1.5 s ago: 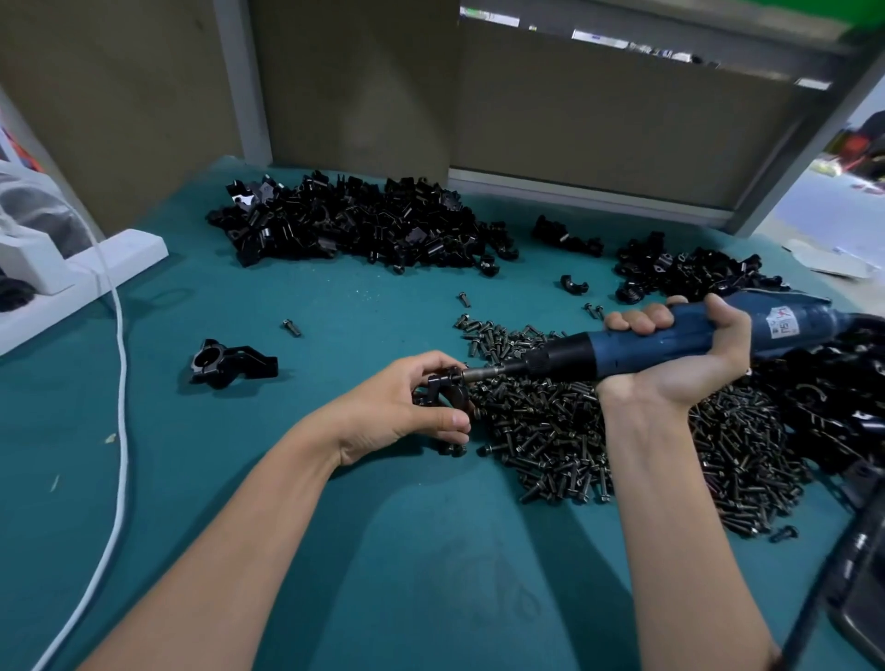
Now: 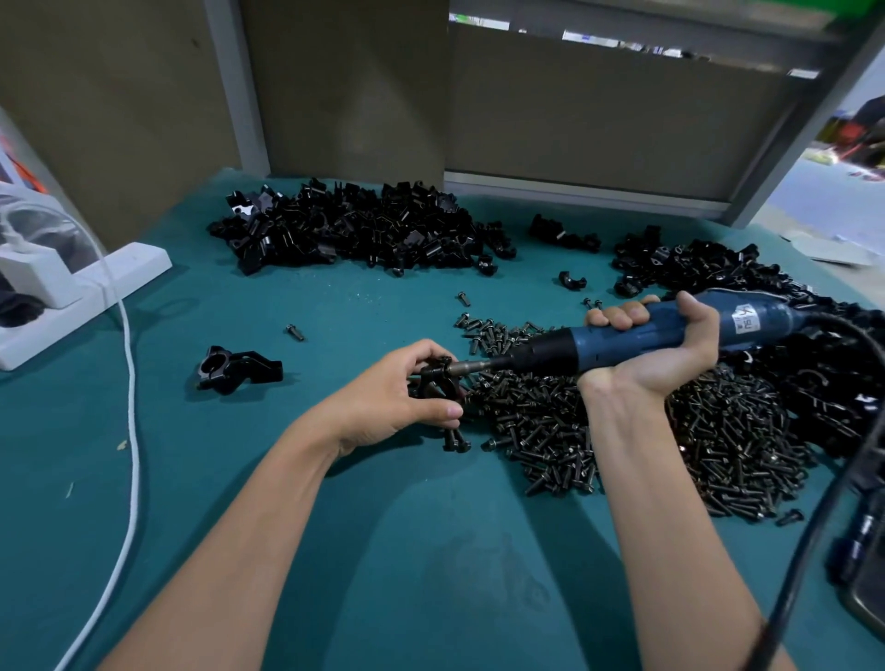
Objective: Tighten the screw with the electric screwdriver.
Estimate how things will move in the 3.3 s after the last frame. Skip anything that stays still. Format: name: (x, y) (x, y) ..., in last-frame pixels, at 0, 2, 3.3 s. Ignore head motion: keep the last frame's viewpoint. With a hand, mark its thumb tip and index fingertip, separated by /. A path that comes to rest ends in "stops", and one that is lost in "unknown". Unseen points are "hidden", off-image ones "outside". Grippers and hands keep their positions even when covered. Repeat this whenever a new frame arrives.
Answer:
blue electric screwdriver: (650, 333) (685, 334) (651, 346)
black plastic clamp assembly: (437, 385) (437, 380) (424, 371)
right hand: (671, 293)/(649, 304) (718, 307)/(680, 291) (679, 316)/(650, 312)

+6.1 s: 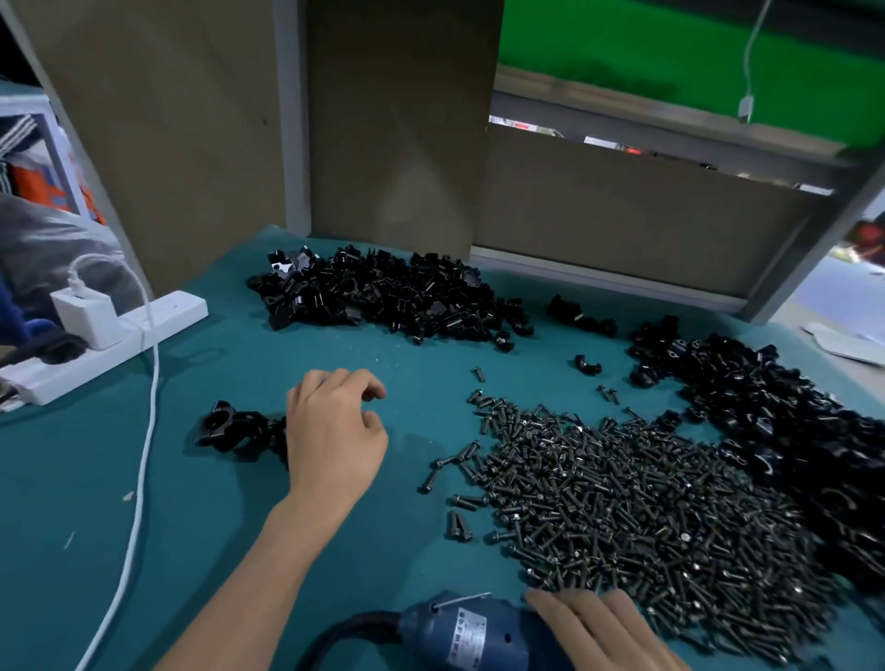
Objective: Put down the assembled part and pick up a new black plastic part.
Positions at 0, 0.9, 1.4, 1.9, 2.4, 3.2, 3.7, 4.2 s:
black plastic clamp body: hidden (488, 318) (473, 335) (476, 414) (467, 423) (456, 426) (458, 408) hidden
small black plastic clamp cap: (586, 365) (583, 361) (575, 344) (526, 378) (520, 404) (686, 393) hidden hidden
left hand: (352, 417)/(375, 398) (476, 332)/(494, 320) (473, 315)/(473, 321) (482, 426)/(494, 396) (470, 431)/(476, 406) (461, 434)/(469, 410) (466, 437)/(474, 404) unknown
right hand: (547, 636)/(557, 618) (576, 361)/(582, 355) (569, 322)/(569, 329) (508, 374)/(511, 360) (509, 404)/(499, 394) (688, 399)/(689, 387) (607, 332)/(644, 315) (540, 293)/(561, 298)

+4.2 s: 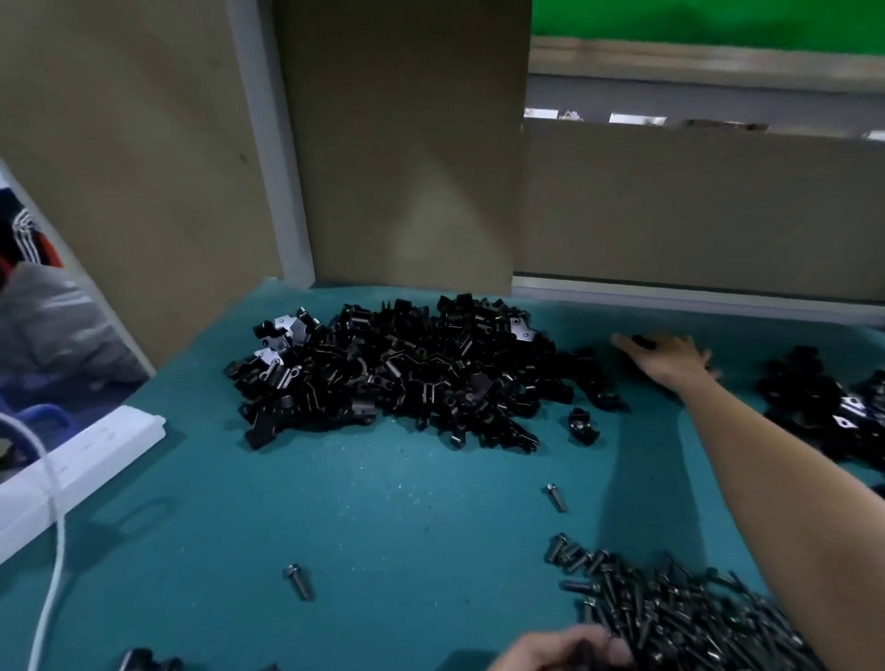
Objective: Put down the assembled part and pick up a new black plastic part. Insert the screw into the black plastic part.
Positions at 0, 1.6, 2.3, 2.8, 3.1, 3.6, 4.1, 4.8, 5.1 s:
curved black plastic clamp cap: hidden hidden hidden (664, 453) (719, 505) outside outside outside outside
bunch of small black plastic caps: (664, 362) (737, 398) (767, 609) outside stops
right hand: (612, 338)/(637, 337) (680, 377)/(710, 368) (724, 469)/(707, 451) (663, 460)/(641, 440) (723, 507)/(695, 459) (606, 653)/(601, 620) outside/(570, 664) outside/(558, 669) (596, 629)/(566, 608)

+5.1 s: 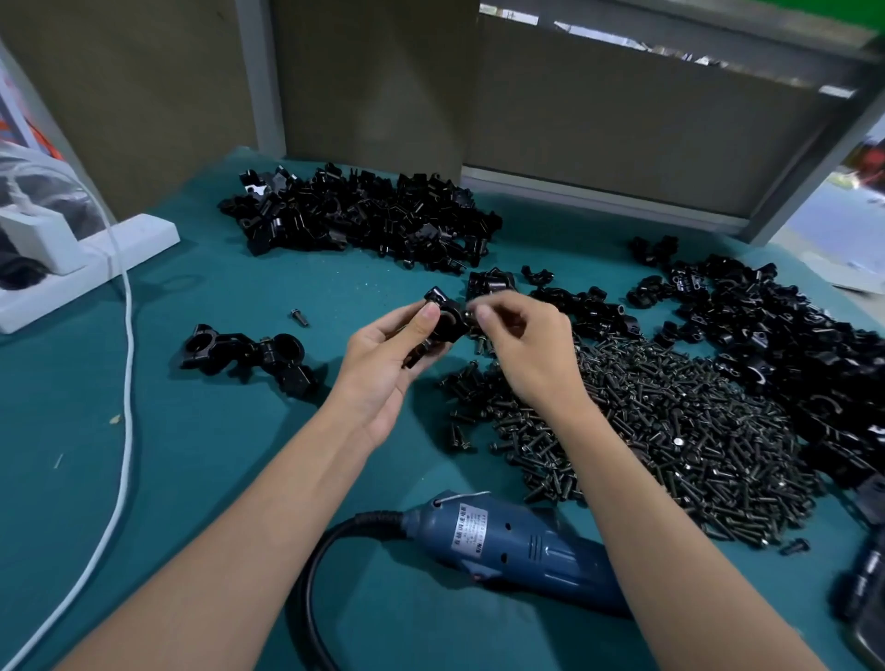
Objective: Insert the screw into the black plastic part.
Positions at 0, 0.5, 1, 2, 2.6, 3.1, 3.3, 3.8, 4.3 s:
black plastic clamp body: (434, 328) (432, 326) (448, 342) (406, 323) (429, 333) (431, 340) (434, 345) (432, 344) (431, 334)
curved black plastic clamp cap: (451, 320) (447, 319) (463, 334) (419, 312) (444, 325) (446, 330) (449, 335) (448, 337) (448, 325)
dark metal screw: hidden (468, 362) (457, 309) (400, 284) (432, 299) (431, 304) (436, 311) (434, 311) (434, 295)
dark metal screw: hidden hidden hidden (462, 351) (462, 320) (465, 321) (464, 323) (465, 326) (468, 318)
left hand: (432, 309)/(443, 303) (429, 309)/(440, 307) (454, 325)/(454, 318) (401, 298)/(411, 303) (426, 315)/(433, 315) (425, 316)/(439, 320) (432, 320)/(443, 324) (426, 320)/(443, 326) (427, 310)/(448, 319)
right hand: (481, 308)/(467, 304) (462, 367)/(465, 362) (460, 303)/(469, 297) (463, 353)/(453, 340) (475, 313)/(469, 308) (473, 324)/(470, 318) (473, 330)/(469, 327) (471, 329)/(469, 329) (477, 313)/(472, 306)

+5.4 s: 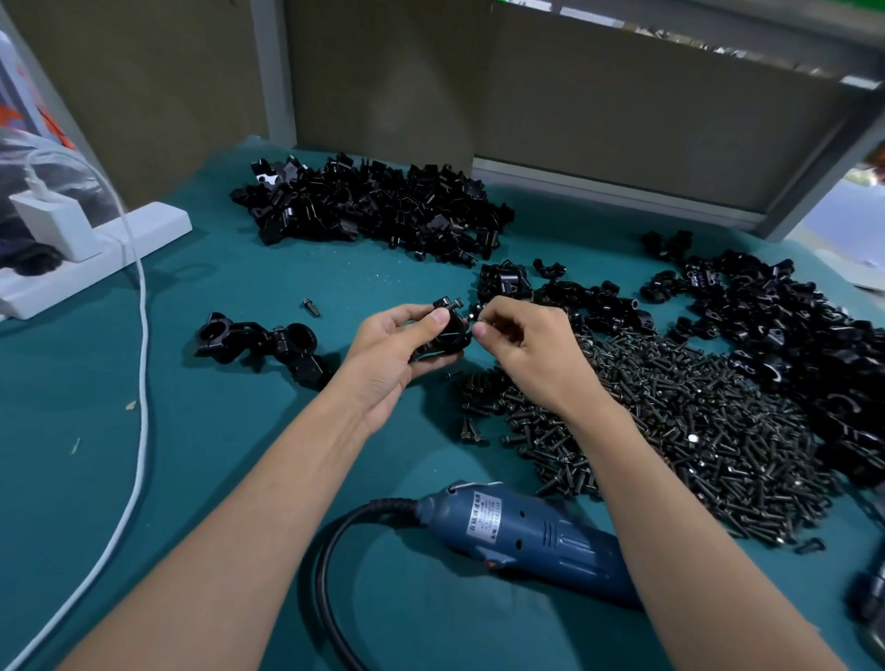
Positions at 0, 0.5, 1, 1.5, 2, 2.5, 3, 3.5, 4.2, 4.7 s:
black plastic clamp body: (441, 335) (435, 331) (425, 321) (433, 325) (435, 337) (440, 341) stops
curved black plastic clamp cap: (456, 328) (450, 323) (439, 312) (448, 317) (450, 329) stops
dark metal screw: (449, 303) (442, 297) (426, 287) (437, 289) (440, 302) (445, 309) stops
dark metal screw: hidden hidden (445, 372) (467, 314) (468, 323) (469, 327) (470, 322) (466, 327) (470, 320) (470, 317)
left hand: (443, 316)/(449, 316) (436, 307)/(448, 314) (423, 300)/(437, 304) (428, 302)/(442, 307) (435, 314)/(448, 319) (440, 321)/(455, 325) stops
right hand: (475, 324)/(482, 337) (487, 309)/(485, 321) (446, 375)/(438, 370) (477, 314)/(475, 307) (476, 324)/(473, 319) (471, 316)/(490, 335) (473, 313)/(478, 333) (467, 327)/(481, 351) (472, 322)/(492, 352) (475, 313)/(487, 359)

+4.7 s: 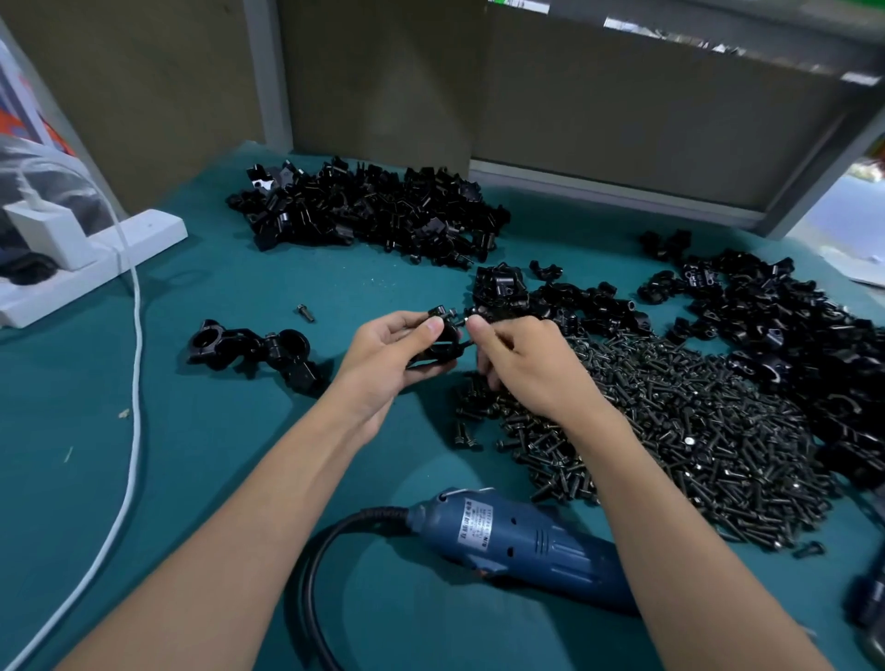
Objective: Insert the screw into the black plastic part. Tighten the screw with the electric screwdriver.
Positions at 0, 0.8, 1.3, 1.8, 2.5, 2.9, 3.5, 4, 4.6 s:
blue electric screwdriver: (545, 546) (545, 546) (554, 567) (651, 445) (764, 301) (711, 304) (695, 305) stops
black plastic clamp body: (436, 344) (441, 349) (431, 342) (429, 341) (437, 348) (438, 353) (455, 370) stops
curved black plastic clamp cap: (449, 336) (455, 339) (448, 332) (443, 334) (452, 345) (455, 350) (472, 370) stops
dark metal screw: (442, 311) (446, 318) (430, 304) (433, 319) (439, 328) (442, 332) (461, 352) stops
left hand: (438, 323)/(445, 324) (443, 329)/(454, 331) (427, 315)/(446, 323) (462, 355)/(452, 315) (473, 367)/(465, 321) (474, 380)/(473, 330) (485, 405)/(493, 348) (488, 407)/(493, 352) (488, 409)/(491, 358)
right hand: (468, 317)/(480, 364) (461, 311)/(486, 371) (507, 599)/(532, 523) unknown

